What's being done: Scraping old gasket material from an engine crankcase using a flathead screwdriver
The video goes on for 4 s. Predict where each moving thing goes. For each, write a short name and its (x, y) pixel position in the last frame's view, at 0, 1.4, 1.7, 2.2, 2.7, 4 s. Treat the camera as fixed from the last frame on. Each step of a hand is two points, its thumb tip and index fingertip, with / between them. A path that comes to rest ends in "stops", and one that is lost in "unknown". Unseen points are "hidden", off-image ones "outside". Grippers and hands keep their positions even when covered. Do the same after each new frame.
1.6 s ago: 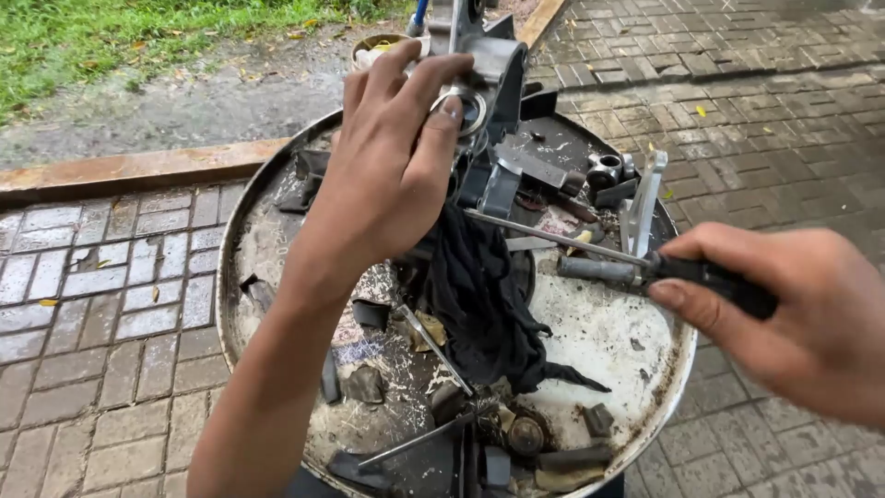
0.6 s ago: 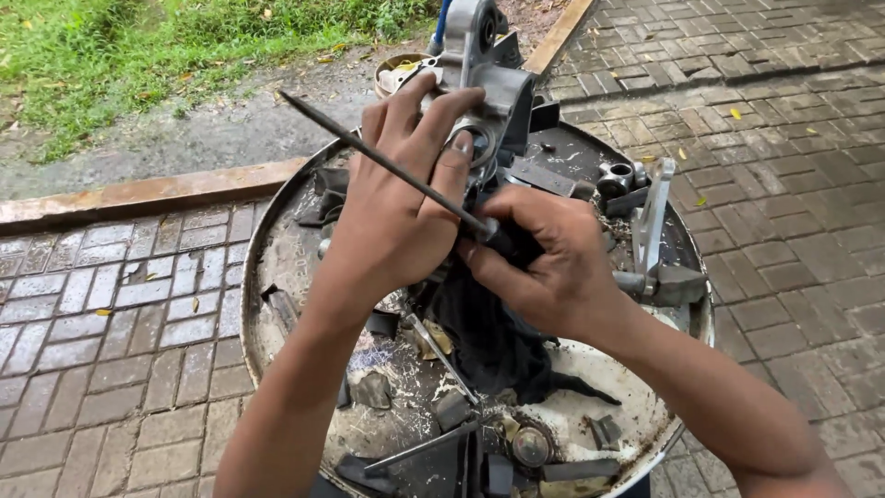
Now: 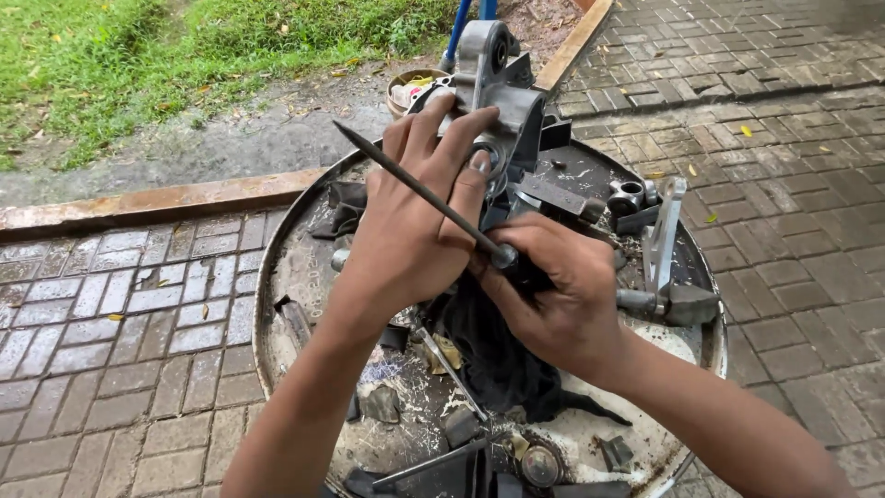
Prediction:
grey metal engine crankcase: (495, 145) (496, 161) (509, 167) (496, 161) (502, 165) (491, 166)
long black-handled flathead screwdriver: (449, 214) (559, 201) (441, 342) (416, 359) (460, 364) (673, 353)
left hand: (480, 167)/(491, 116) (472, 173)/(497, 118) (487, 179)/(510, 125) (482, 175)/(502, 123) (488, 176)/(510, 126) (480, 176)/(499, 128)
right hand: (471, 261)/(486, 246) (530, 267)/(529, 263) (483, 297)/(484, 275) (475, 299)/(470, 266) (499, 316)/(491, 306) (822, 408)/(799, 371)

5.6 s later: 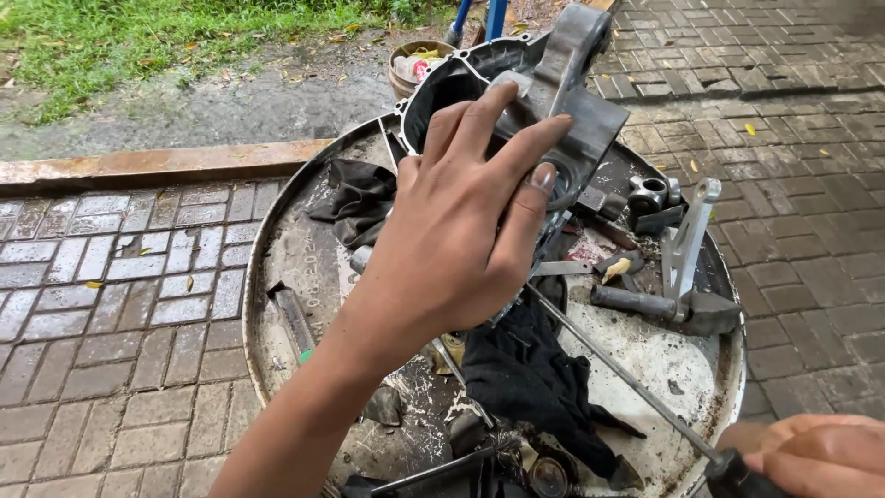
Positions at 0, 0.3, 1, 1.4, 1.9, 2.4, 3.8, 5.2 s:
grey metal engine crankcase: (532, 152) (535, 152) (534, 150) (532, 153) (538, 157) (546, 153) (549, 169) (541, 163)
long black-handled flathead screwdriver: (666, 412) (673, 409) (669, 415) (669, 416) (673, 402) (728, 340) (590, 292) (596, 246)
large black rag: (532, 380) (532, 380) (532, 380) (532, 380) (532, 380) (532, 380) (532, 380) (499, 377)
right hand: (814, 473)/(818, 483) (778, 483)/(773, 485) (856, 462)/(849, 481) (775, 486)/(775, 491) (774, 436)/(783, 447) (879, 302)/(884, 315) (577, 236)/(608, 209) (535, 309)/(560, 309)

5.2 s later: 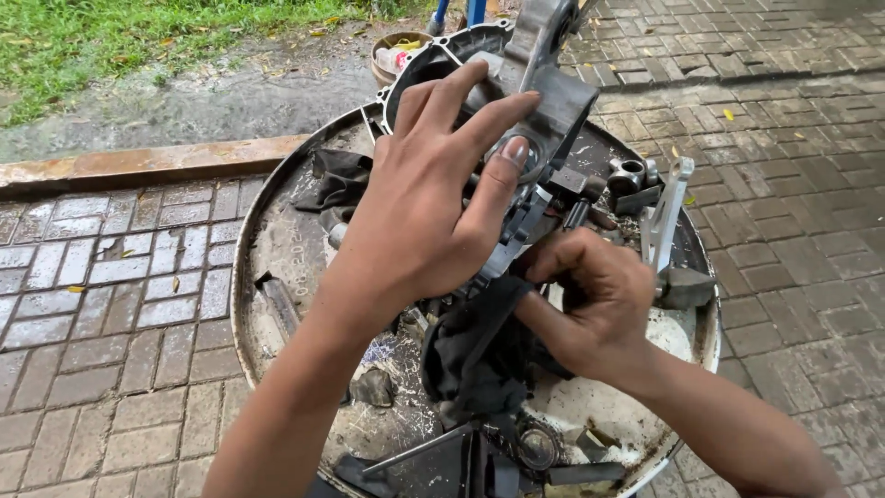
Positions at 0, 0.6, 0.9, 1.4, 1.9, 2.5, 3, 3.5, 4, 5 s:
grey metal engine crankcase: (512, 138) (508, 128) (505, 131) (513, 131) (511, 124) (515, 126) (528, 133) (530, 138) (533, 137) (550, 143)
large black rag: (481, 349) (474, 353) (476, 357) (484, 358) (486, 343) (481, 343) (481, 345) (472, 348) (488, 329) (506, 324)
left hand: (521, 151)/(534, 94) (536, 162)/(540, 102) (548, 174)/(549, 107) (550, 176)/(555, 111) (527, 150)/(534, 96) (531, 159)/(540, 101) (533, 158)/(546, 102) (532, 160)/(549, 104) (533, 160)/(552, 107) (548, 173)/(564, 116)
right hand: (512, 281)/(536, 280) (504, 258)/(507, 284) (509, 252)/(498, 281) (511, 259)/(520, 297) (532, 275)/(534, 270) (513, 261)/(510, 260) (506, 262)/(506, 264) (497, 269)/(493, 269) (519, 238)/(518, 246) (555, 214)/(544, 219)

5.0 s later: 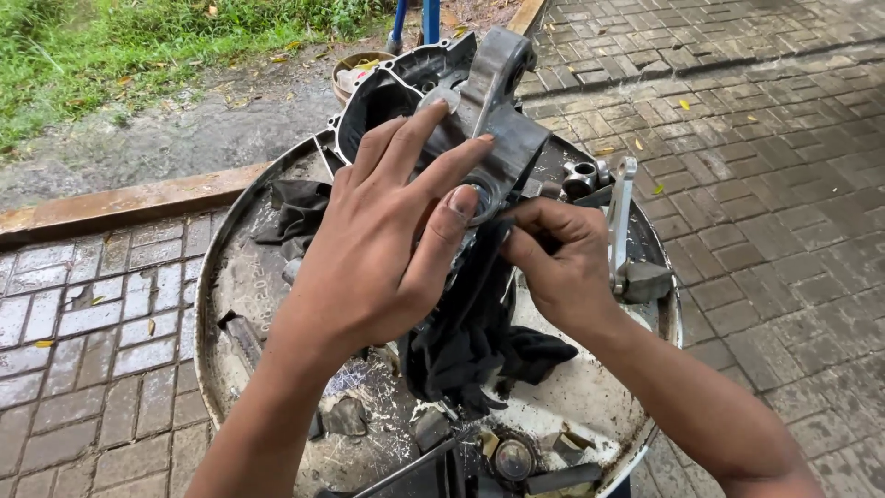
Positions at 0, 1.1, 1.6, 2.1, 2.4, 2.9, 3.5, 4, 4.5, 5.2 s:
grey metal engine crankcase: (473, 166) (459, 186) (464, 190) (458, 193) (456, 190) (455, 189) (440, 192) (439, 187) (444, 181) (446, 179)
large black rag: (467, 339) (406, 384) (385, 388) (459, 344) (439, 358) (451, 355) stops
thin flat metal scraper blade: (496, 261) (496, 261) (496, 261) (496, 261) (496, 261) (503, 244) (510, 225) (526, 234) (498, 225) (494, 224)
left hand: (468, 197)/(488, 137) (437, 181)/(465, 128) (445, 186)/(470, 130) (440, 183)/(465, 129) (438, 183)/(466, 127) (443, 188)/(470, 127) (414, 200)/(449, 132) (418, 201)/(447, 138) (408, 246)/(450, 147) (411, 254)/(456, 153)
right hand: (500, 227)/(491, 232) (469, 328)/(475, 328) (425, 393)/(424, 365) (484, 327)/(504, 324) (491, 316)/(482, 314) (509, 273)/(500, 267) (533, 265)/(519, 272) (532, 258)/(552, 255) (503, 240)/(500, 241) (495, 240)/(497, 257)

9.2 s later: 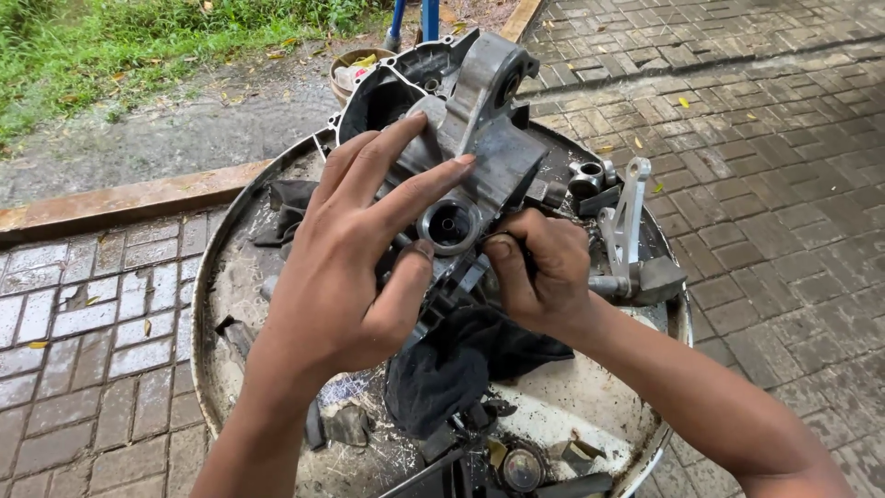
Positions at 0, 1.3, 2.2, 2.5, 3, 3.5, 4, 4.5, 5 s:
thin flat metal scraper blade: (495, 231) (482, 255) (488, 251) (486, 254) (487, 252) (490, 247) (508, 241) (521, 230) (523, 234)
left hand: (418, 266)/(465, 160) (417, 262)/(463, 158) (415, 260)/(464, 159) (419, 264)/(464, 158) (419, 262)/(463, 157) (420, 261)/(461, 157) (419, 264)/(465, 157) (430, 270)/(471, 160) (440, 275)/(482, 167)
right hand: (499, 241)/(497, 253) (486, 273)/(491, 240) (489, 273)/(497, 237) (487, 273)/(497, 239) (495, 271)/(502, 247) (493, 270)/(501, 251) (514, 254)/(510, 245) (525, 249)/(523, 215) (535, 251)/(526, 219)

